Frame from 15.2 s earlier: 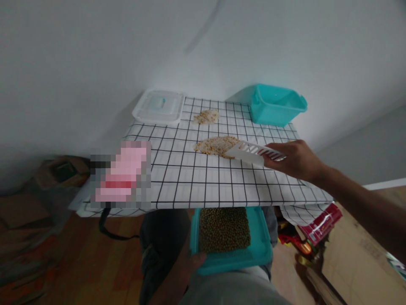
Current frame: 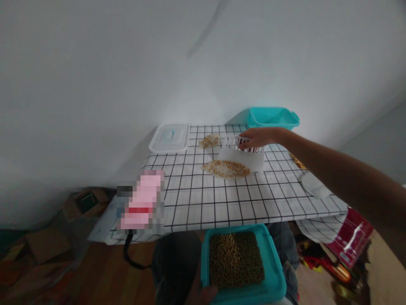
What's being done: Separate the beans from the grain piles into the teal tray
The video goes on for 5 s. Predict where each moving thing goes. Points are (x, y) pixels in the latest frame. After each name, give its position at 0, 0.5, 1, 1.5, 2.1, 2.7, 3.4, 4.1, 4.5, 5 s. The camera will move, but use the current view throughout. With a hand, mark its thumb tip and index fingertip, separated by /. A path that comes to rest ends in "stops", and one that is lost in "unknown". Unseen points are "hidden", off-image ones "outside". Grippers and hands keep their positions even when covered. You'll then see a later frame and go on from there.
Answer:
teal tray of beans: (242, 263) (242, 258) (248, 256) (254, 253) (255, 251) (245, 252) (234, 253) (245, 252) (247, 252) (250, 251)
white slotted plastic scraper: (242, 155) (244, 160) (243, 165) (310, 192) (286, 196) (252, 202) (225, 200) (276, 172) (275, 179) (267, 191)
left hand: (212, 284)/(218, 257) (214, 273)/(222, 260) unknown
right hand: (240, 149)/(239, 149) (246, 155)/(246, 155) (245, 162)/(246, 162) (310, 184)/(314, 185) (288, 190)/(291, 189) (255, 196)/(256, 196) (228, 197)/(225, 196) (276, 168)/(279, 168) (275, 174)/(278, 174) (272, 187)/(271, 186)

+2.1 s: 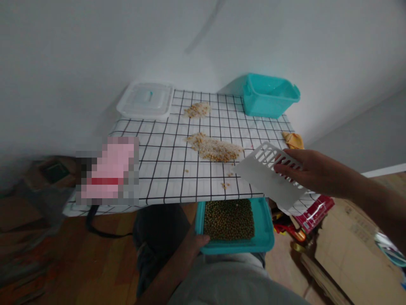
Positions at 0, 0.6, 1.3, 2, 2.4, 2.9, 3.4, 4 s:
teal tray of beans: (233, 224) (223, 224) (213, 225) (224, 224) (225, 225) (228, 223) stops
white slotted plastic scraper: (271, 175) (236, 178) (207, 174) (266, 150) (263, 157) (254, 168) (253, 150) (272, 166)
left hand: (208, 235)/(213, 213) (197, 237)/(204, 216) (185, 237)/(192, 216) (197, 235)/(204, 214) (200, 235)/(204, 212) (203, 233)/(208, 212) (204, 236)/(209, 211) (205, 235)/(212, 214)
right hand: (275, 168)/(278, 168) (240, 173)/(241, 172) (210, 171)/(207, 171) (267, 145)/(269, 146) (265, 151)/(268, 152) (259, 164)/(259, 163) (255, 147)/(258, 145) (277, 163)/(277, 162)

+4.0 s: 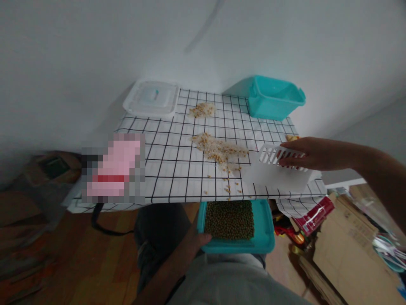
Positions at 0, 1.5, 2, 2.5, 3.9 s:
white slotted plastic scraper: (278, 169) (265, 179) (263, 172) (258, 185) (259, 167)
right hand: (283, 165)/(282, 164) (270, 175)/(267, 173) (268, 172)/(265, 169) (268, 182)/(261, 178) (262, 162)/(264, 161)

